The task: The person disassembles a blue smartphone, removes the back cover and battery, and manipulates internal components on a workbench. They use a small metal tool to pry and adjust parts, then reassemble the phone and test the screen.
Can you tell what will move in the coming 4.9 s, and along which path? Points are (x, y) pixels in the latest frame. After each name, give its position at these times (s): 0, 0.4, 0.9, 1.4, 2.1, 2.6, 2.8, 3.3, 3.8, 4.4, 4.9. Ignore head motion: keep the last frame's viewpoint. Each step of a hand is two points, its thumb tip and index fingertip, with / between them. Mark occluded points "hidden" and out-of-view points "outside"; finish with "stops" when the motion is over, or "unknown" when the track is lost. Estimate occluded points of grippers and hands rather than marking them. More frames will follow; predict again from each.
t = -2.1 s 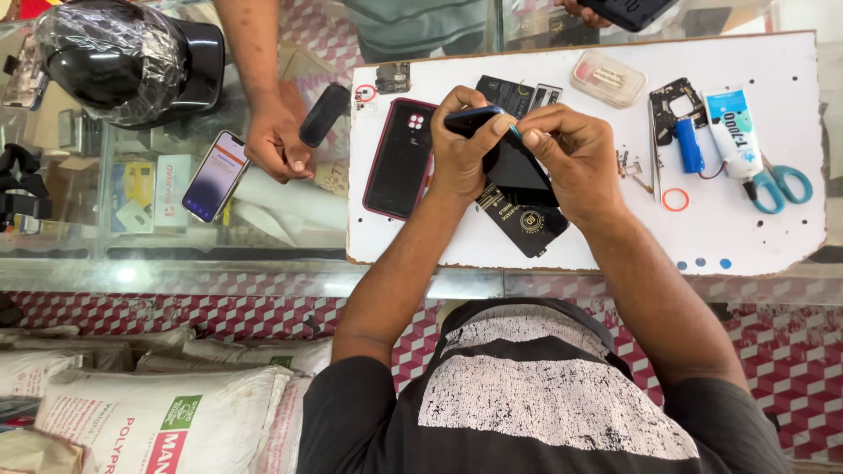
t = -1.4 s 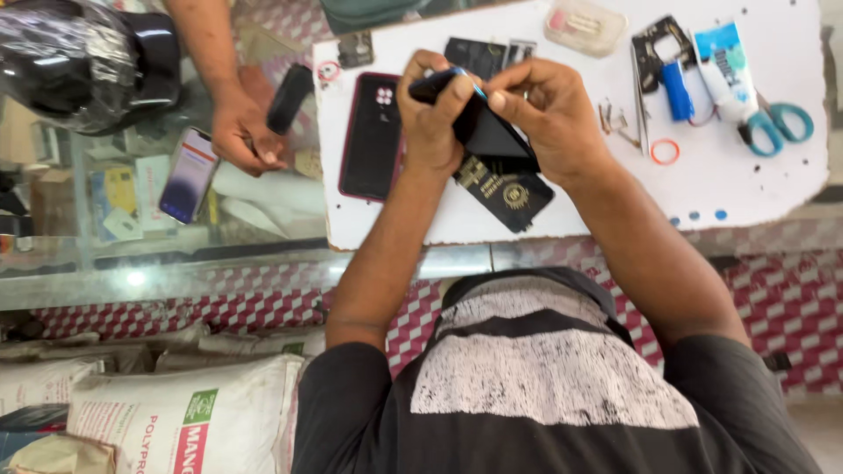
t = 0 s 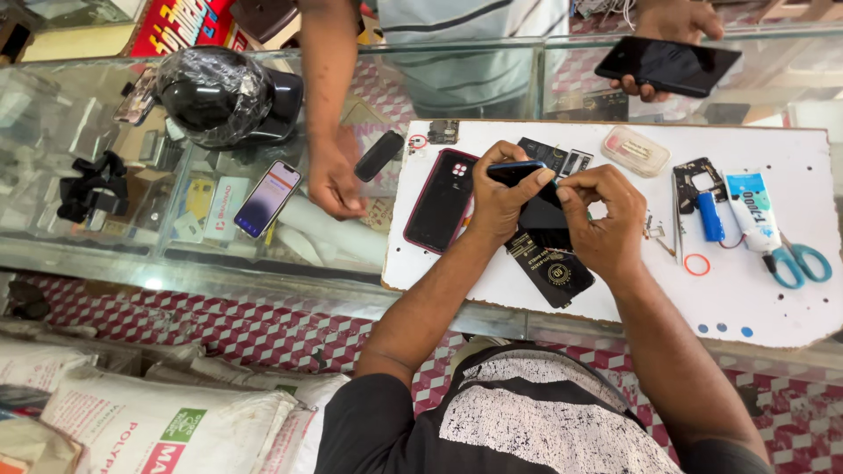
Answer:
blue smartphone: (535, 200) (523, 211) (523, 212) (524, 217) (518, 201) (536, 199) (533, 199) (531, 199) (529, 200) (527, 201) (522, 204)
left hand: (547, 174)/(526, 166) (533, 182)/(519, 171) (539, 189)/(520, 183) (537, 188)/(519, 183) (530, 170)/(512, 162) (540, 168)/(518, 159) (535, 165)/(514, 155) (534, 168)/(513, 157) (532, 169)/(511, 159) (523, 172)/(505, 162) (518, 170)/(497, 162)
right hand: (560, 188)/(567, 185) (549, 198)/(554, 187) (558, 201)/(566, 195) (554, 193)/(556, 187) (554, 234)/(558, 230) (610, 162)/(616, 161) (618, 127)/(625, 122) (594, 154)/(594, 144) (593, 179)/(592, 174) (601, 184)/(598, 183) (605, 155)/(613, 147)

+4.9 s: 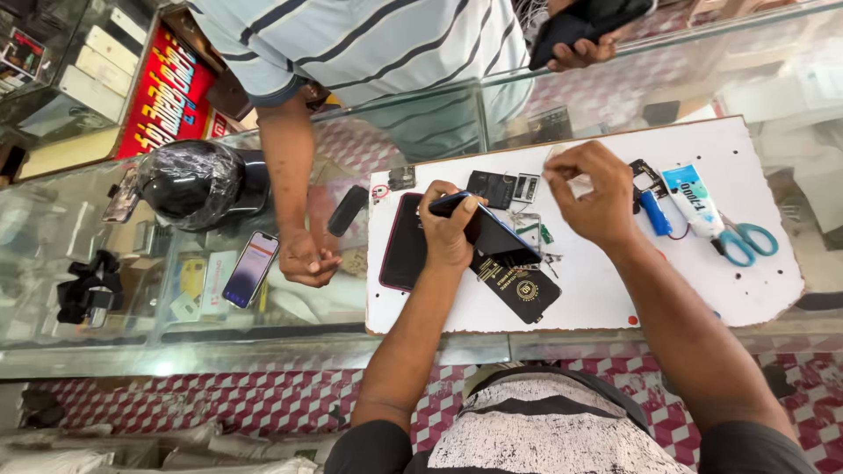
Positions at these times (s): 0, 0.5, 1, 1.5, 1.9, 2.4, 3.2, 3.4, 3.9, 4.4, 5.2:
blue smartphone: (487, 229) (502, 227) (506, 228) (505, 226) (502, 230) stops
left hand: (477, 200)/(458, 195) (489, 200)/(471, 192) (501, 206)/(481, 197) (502, 206)/(483, 198) (503, 204)/(483, 198) (505, 206)/(486, 198) (505, 207)/(486, 200) (505, 206)/(486, 199) (495, 202)/(479, 196) stops
right hand: (552, 173)/(557, 166) (531, 204)/(530, 191) (524, 213)/(522, 205) (519, 213)/(521, 204) (516, 214)/(515, 201) (518, 215)/(518, 206) (519, 215)/(518, 206) (518, 214)/(519, 206) (508, 219)/(517, 208) (511, 219)/(509, 201) (515, 213)/(509, 205)

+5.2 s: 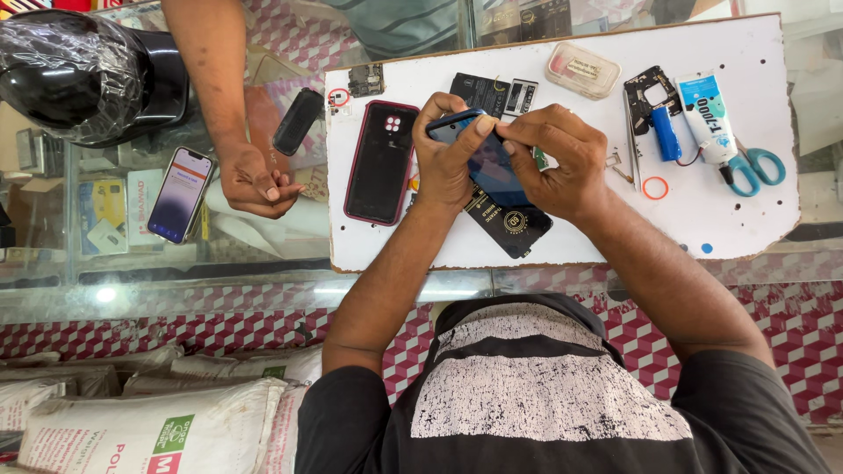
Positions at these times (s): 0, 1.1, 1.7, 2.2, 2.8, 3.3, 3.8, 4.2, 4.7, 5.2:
blue smartphone: (485, 157) (483, 156) (477, 154) (474, 153) (475, 153) (472, 154) (473, 153) (465, 149) stops
left hand: (486, 123)/(463, 114) (484, 118)/(462, 109) (479, 115)/(459, 109) (477, 111)/(455, 109) (478, 111)/(457, 107) (476, 109)/(458, 99) (479, 109)/(459, 101) (465, 107)/(446, 93) stops
right hand: (509, 136)/(503, 126) (497, 154)/(504, 121) (486, 162)/(502, 110) (481, 176)/(493, 114) (481, 179)/(494, 116) (480, 178)/(492, 112) (476, 178)/(492, 109) (494, 176)/(500, 103) (490, 174)/(495, 105) (492, 171)/(490, 103)

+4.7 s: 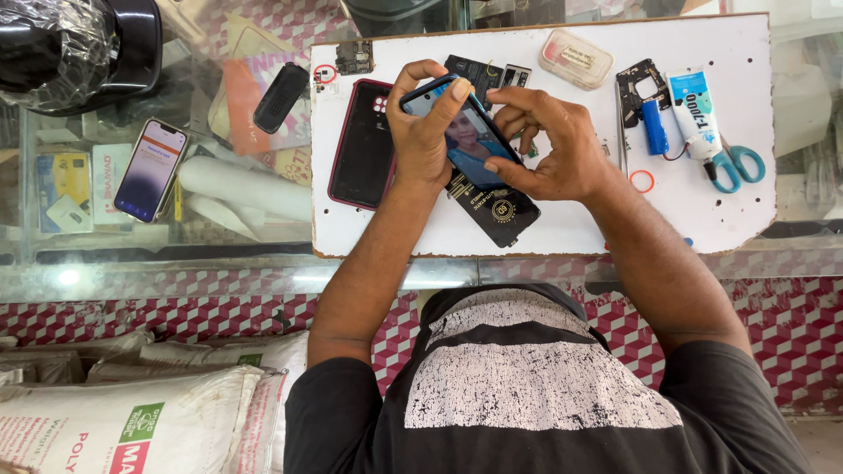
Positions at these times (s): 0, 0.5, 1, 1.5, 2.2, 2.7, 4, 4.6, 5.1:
blue smartphone: (464, 132) (463, 130) (465, 132) (472, 135) (476, 142) (485, 157) (471, 156) (463, 167) (394, 171)
left hand: (460, 87)/(444, 74) (460, 88)/(445, 75) (461, 87)/(444, 75) (471, 96)/(451, 84) (486, 111)/(462, 95) (479, 107)/(471, 93) (468, 110)/(459, 97) (459, 148)/(448, 112) (349, 152)/(357, 110)
right hand: (488, 161)/(497, 88) (490, 157)/(492, 86) (488, 155)/(493, 86) (502, 118)/(503, 102) (507, 121)/(515, 119) (507, 150)/(506, 109) (544, 123)/(550, 119) (651, 164)/(646, 157) (626, 183)/(636, 173)

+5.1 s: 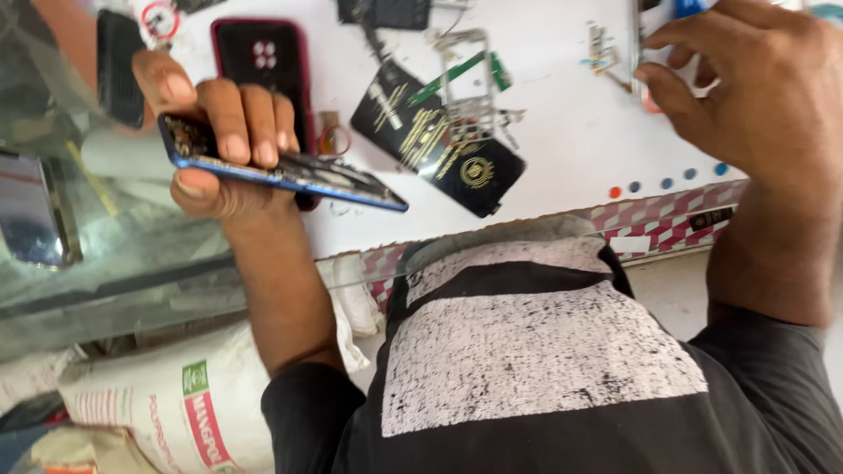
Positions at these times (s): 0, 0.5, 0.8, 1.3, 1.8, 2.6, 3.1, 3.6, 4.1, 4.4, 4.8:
blue smartphone: (279, 171) (213, 170) (169, 161) (177, 177) (204, 172) (209, 169) (184, 180) (169, 192) (96, 190) (122, 189) (162, 171)
blue cylindrical battery pack: (688, 8) (688, 8) (688, 8) (688, 8) (752, 19) (752, 23) (710, 31) stops
left hand: (189, 182)/(179, 94) (85, 183)/(75, 105) (29, 180)/(26, 102) (51, 216)/(85, 177) (91, 206)/(138, 169) (92, 194)/(110, 144) (68, 227)/(109, 183) (28, 251)/(62, 196) outside outside/(17, 199) (24, 200)/(35, 142)
right hand: (652, 64)/(670, 44) (471, 123)/(462, 82) (635, 63)/(654, 47) (719, 101)/(749, 67) (715, 58)/(744, 42) (751, 78)/(776, 59) (559, 166)/(578, 139) (818, 50)/outside (490, 161)/(500, 114) (613, 58)/outside (505, 153)/(491, 27)

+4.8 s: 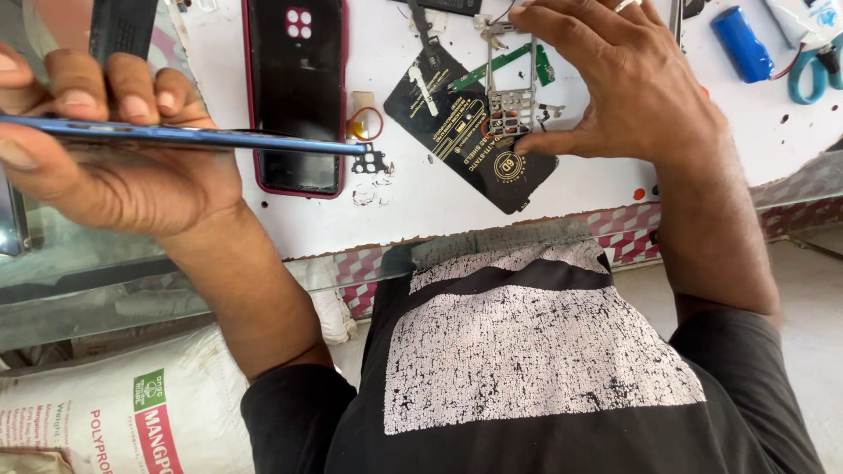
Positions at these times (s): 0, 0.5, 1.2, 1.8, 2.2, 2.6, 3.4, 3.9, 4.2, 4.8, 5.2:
blue smartphone: (171, 136) (252, 124) (139, 128) (263, 145) (293, 165) (338, 152) (376, 146) (375, 151) stops
silver metal keypad phone frame: (511, 79) (508, 97) (593, 54) (580, 40) stops
small thin metal pry tool: hidden hidden (490, 101) (477, 82) (502, 82) (472, 97) (389, 140) (385, 148) (385, 147) (380, 153) (380, 154)
left hand: (10, 154)/(29, 87) (118, 113)/(132, 64) outside (203, 164)/(158, 88) (256, 194)/(209, 108) (298, 166)/(259, 87) (334, 153)/(297, 95) (337, 163)/(303, 101) (343, 166)/(306, 107) (342, 172)/(302, 107) (335, 170)/(298, 105)
right hand: (525, 147)/(527, 17) (526, 157)/(506, 39) (599, 116)/(617, 7) (477, 100)/(493, 88) (507, 87)/(515, 82) (483, 106)/(474, 96) (404, 152)/(406, 144) (400, 162)/(403, 158) (400, 164)/(400, 163) (397, 171)/(398, 161) (396, 173)/(401, 163)

